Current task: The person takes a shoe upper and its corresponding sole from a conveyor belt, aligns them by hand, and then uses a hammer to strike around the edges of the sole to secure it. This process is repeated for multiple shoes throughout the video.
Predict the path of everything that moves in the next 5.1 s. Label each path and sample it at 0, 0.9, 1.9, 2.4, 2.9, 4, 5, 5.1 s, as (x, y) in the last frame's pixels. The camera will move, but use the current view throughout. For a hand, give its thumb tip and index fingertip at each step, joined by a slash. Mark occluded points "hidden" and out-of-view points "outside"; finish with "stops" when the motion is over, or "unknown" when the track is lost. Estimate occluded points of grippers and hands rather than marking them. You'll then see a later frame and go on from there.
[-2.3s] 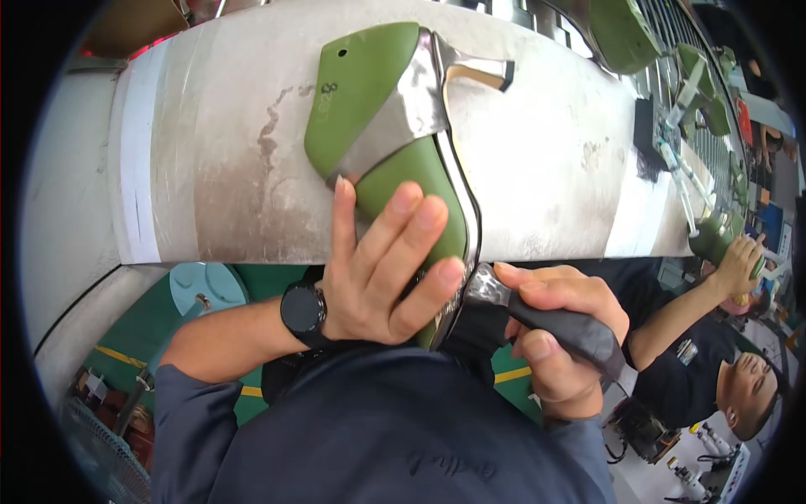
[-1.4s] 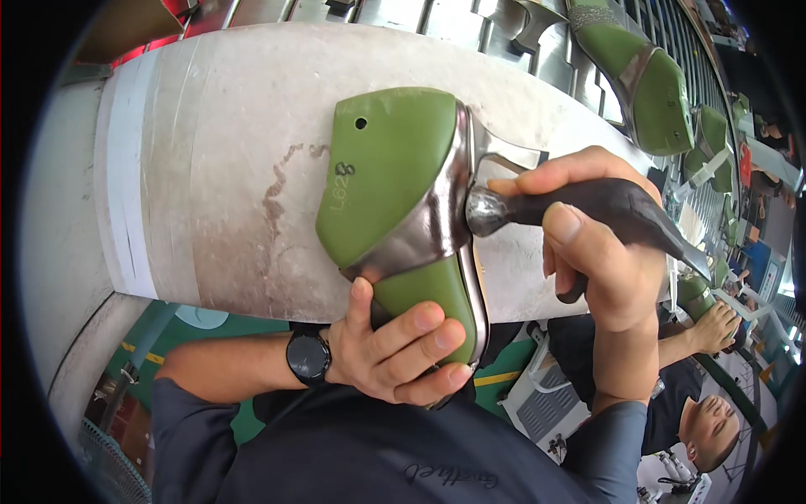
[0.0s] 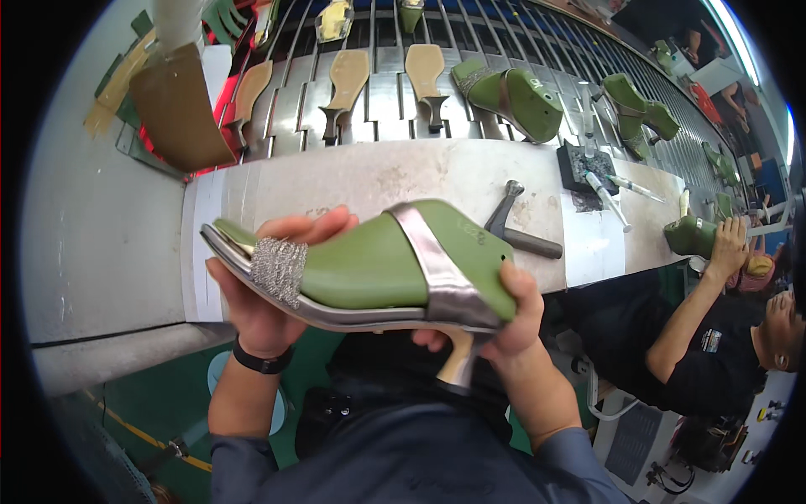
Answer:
silver heeled sandal on green last: (371, 271) (521, 64) (571, 73) stops
tan sole with heel: (426, 78) (426, 78) (493, 94) (495, 99) (460, 196) (443, 186) (473, 396) (427, 452)
sandal upper on green last: (411, 15) (411, 15) (411, 15) (403, 7) (290, 218) (283, 195) (379, 271) (389, 279)
left hand: (226, 250)/(304, 207) (396, 275)/(390, 237) (429, 35)/(403, 9) (410, 12)/outside (301, 298)/(273, 243) (271, 146)/(266, 127) (352, 275)/(357, 139) (359, 320)/(366, 170)
right hand: (516, 249)/(430, 237) (526, 78)/(537, 49) (512, 133)/(510, 138) (480, 152)/(481, 126) (431, 258)/(440, 238) (433, 228)/(444, 236) (480, 406)/(436, 360) (437, 407)/(394, 384)

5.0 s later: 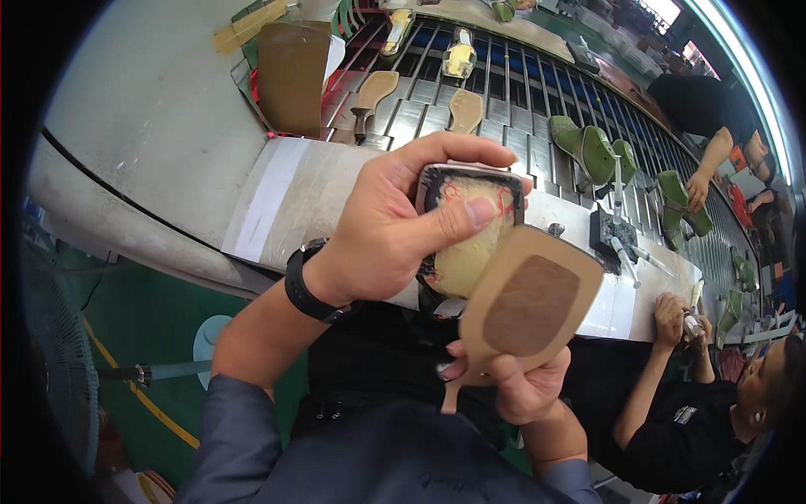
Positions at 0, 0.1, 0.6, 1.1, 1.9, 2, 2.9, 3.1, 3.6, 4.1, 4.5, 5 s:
tan sole with heel: (516, 315) (480, 340) (458, 301) (453, 315) (507, 235) (510, 234) (445, 306) (408, 333) (324, 306) (306, 289) (305, 300) (487, 280)
sandal upper on green last: (466, 239) (471, 244) (428, 229) (434, 232) (434, 241) (437, 241) (427, 223) (382, 259) (344, 256) (333, 250) (327, 259) (482, 244)
left hand: (487, 202)/(503, 148) (490, 217)/(505, 162) (444, 334)/(487, 200) (446, 301)/(484, 213) (424, 84)/(520, 125) (428, 81)/(523, 118) (398, 244)/(444, 208) (359, 266)/(358, 241) (310, 213)/(269, 201) (266, 202)/(256, 200) (273, 223)/(260, 210) (306, 195)/(367, 192)
right hand: (508, 348)/(482, 314) (482, 332)/(453, 315) (472, 319)/(436, 318) (464, 332)/(432, 331) (535, 226)/(485, 233) (540, 219)/(488, 225) (470, 319)/(441, 331) (407, 355)/(412, 350) (348, 349)/(375, 349) (349, 314)/(368, 312) (365, 326)/(394, 310) (585, 248)/(557, 225)

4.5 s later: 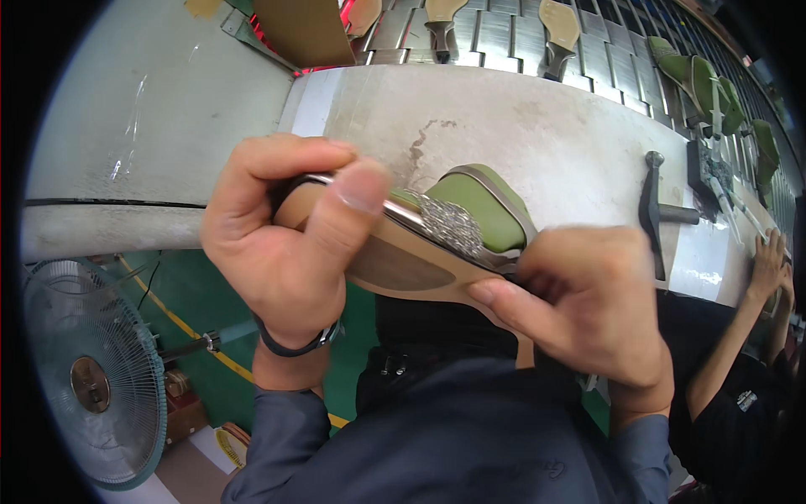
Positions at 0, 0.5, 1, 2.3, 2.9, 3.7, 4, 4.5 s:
tan sole with heel: (422, 271) (613, 225) (509, 288) (512, 227) (536, 219) (545, 220) (541, 222) (524, 179)
sandal upper on green last: (463, 217) (608, 182) (478, 281) (479, 222) (501, 213) (508, 214) (509, 216) (490, 194)
left hand: (368, 169)/(341, 153) (392, 124)/(467, 116) (510, 141)/(526, 162) (516, 79)/(531, 91) (541, 75)/(536, 93) (526, 58)/(535, 91) (531, 63)/(540, 93) (447, 85)/(459, 83)
right hand: (492, 290)/(528, 269) (717, 204)/(686, 170) (527, 262)/(544, 174) (508, 141)/(520, 110) (516, 170)/(552, 189) (514, 139)/(524, 140) (516, 227)/(527, 167) (524, 160)/(532, 128)

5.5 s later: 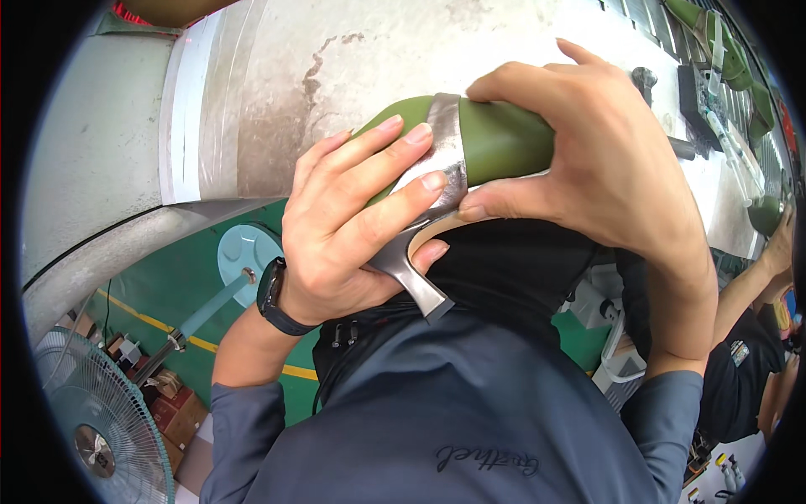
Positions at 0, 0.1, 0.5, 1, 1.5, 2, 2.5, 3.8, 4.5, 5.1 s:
dark cobbler's hammer: (655, 123) (655, 123) (655, 123) (655, 189) (702, 146) (709, 107) (711, 126) (590, 248) (547, 275) (702, 101)
tan sole with heel: (451, 222) (444, 224) (538, 150) (564, 131) (553, 138) (569, 133) (573, 134) (547, 135) (532, 149) (552, 125)
sandal upper on green last: (466, 141) (470, 144) (504, 95) (534, 99) (546, 112) (556, 111) (558, 115) (547, 85) (551, 86) (537, 98)
left hand: (445, 242)/(435, 165) (448, 238)/(440, 165) (479, 254)/(461, 117) (555, 140)/(595, 24) (535, 152)/(598, 33) (540, 155)/(600, 32) (541, 154)/(600, 29) (549, 99)/(561, 32) (559, 95)/(567, 29) (554, 132)/(544, 44)
right hand: (501, 193)/(495, 99) (485, 199)/(474, 105) (619, 114)/(639, 57) (646, 154)/(645, 122) (658, 116)/(652, 82) (668, 81)/(655, 58) (662, 79)/(660, 56) (548, 201)/(570, 162) (489, 231)/(501, 191) (659, 56)/(646, 41)

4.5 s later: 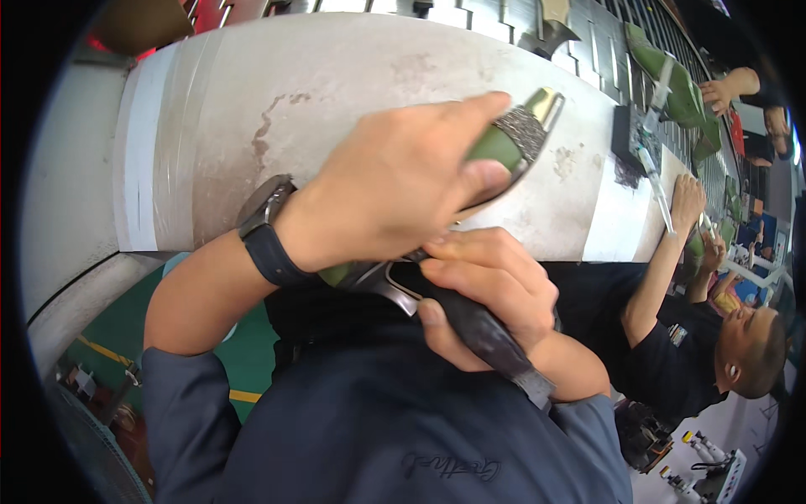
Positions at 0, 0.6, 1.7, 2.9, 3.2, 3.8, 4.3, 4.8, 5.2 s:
dark cobbler's hammer: (476, 325) (624, 155) (729, 357) (538, 263) (526, 345) (519, 343) (553, 191) (509, 96) (505, 83)
tan sole with heel: (463, 217) (483, 183) (605, 302) (423, 188) (430, 205) (427, 201) (429, 180) (437, 186) (426, 186)
sandal upper on green last: (485, 157) (442, 153) (436, 169) (365, 165) (380, 170) (372, 164) (381, 186) (382, 190) (379, 194)
left hand: (492, 165)/(508, 99) (485, 188)/(483, 103) (577, 261)/(707, 180) (406, 254)/(399, 242) (406, 258)/(406, 240) (400, 254)/(403, 237) (414, 268)/(411, 255) (420, 292)/(421, 269) (413, 273)/(411, 258)
right hand: (426, 290)/(436, 262) (595, 120)/(585, 103) (729, 438)/(741, 312) (497, 287)/(491, 240) (465, 338)/(455, 305) (469, 356)/(473, 315) (505, 205)/(484, 172) (454, 88)/(442, 83) (442, 101)/(427, 104)

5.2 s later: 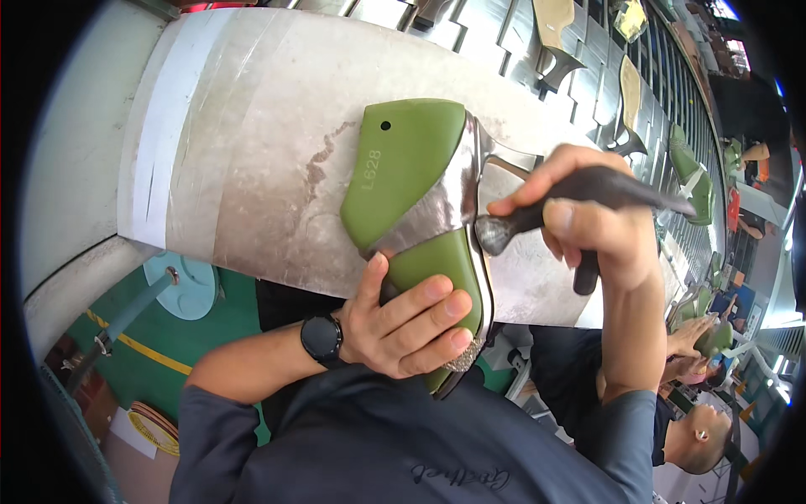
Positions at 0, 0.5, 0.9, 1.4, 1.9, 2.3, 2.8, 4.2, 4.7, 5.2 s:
dark cobbler's hammer: (592, 195) (529, 245) stops
tan sole with heel: (486, 258) (316, 228) (575, 291) (676, 150) hidden hidden hidden hidden hidden hidden
sandal upper on green last: (422, 239) (322, 113) (556, 175) (685, 143) (665, 118) stops
tan sole with heel: (630, 98) (630, 98) (630, 98) (630, 98) (630, 98) (651, 71) outside (501, 170) (492, 159) (457, 307)
sandal upper on green last: (630, 19) (630, 19) (630, 19) (630, 19) (630, 19) (630, 19) hidden (350, 74) (325, 101) (393, 96)
left hand: (450, 332)/(465, 328) (176, 338)/(180, 177) (379, 248)/(387, 161) (427, 258)/(442, 232) (415, 257)/(424, 233) (419, 263)/(419, 239) (413, 275)/(411, 252) (226, 233)/(279, 83) (59, 242)/(181, 20) unknown
right hand: (551, 210)/(527, 197) (540, 271)/(560, 219) (681, 331)/(643, 245) (704, 144)/(698, 149) (622, 81)/(627, 76) (644, 83)/(648, 86) (617, 6)/(647, 13) (544, 157)/(570, 124) (467, 214)/(478, 202) (447, 327)/(438, 309)

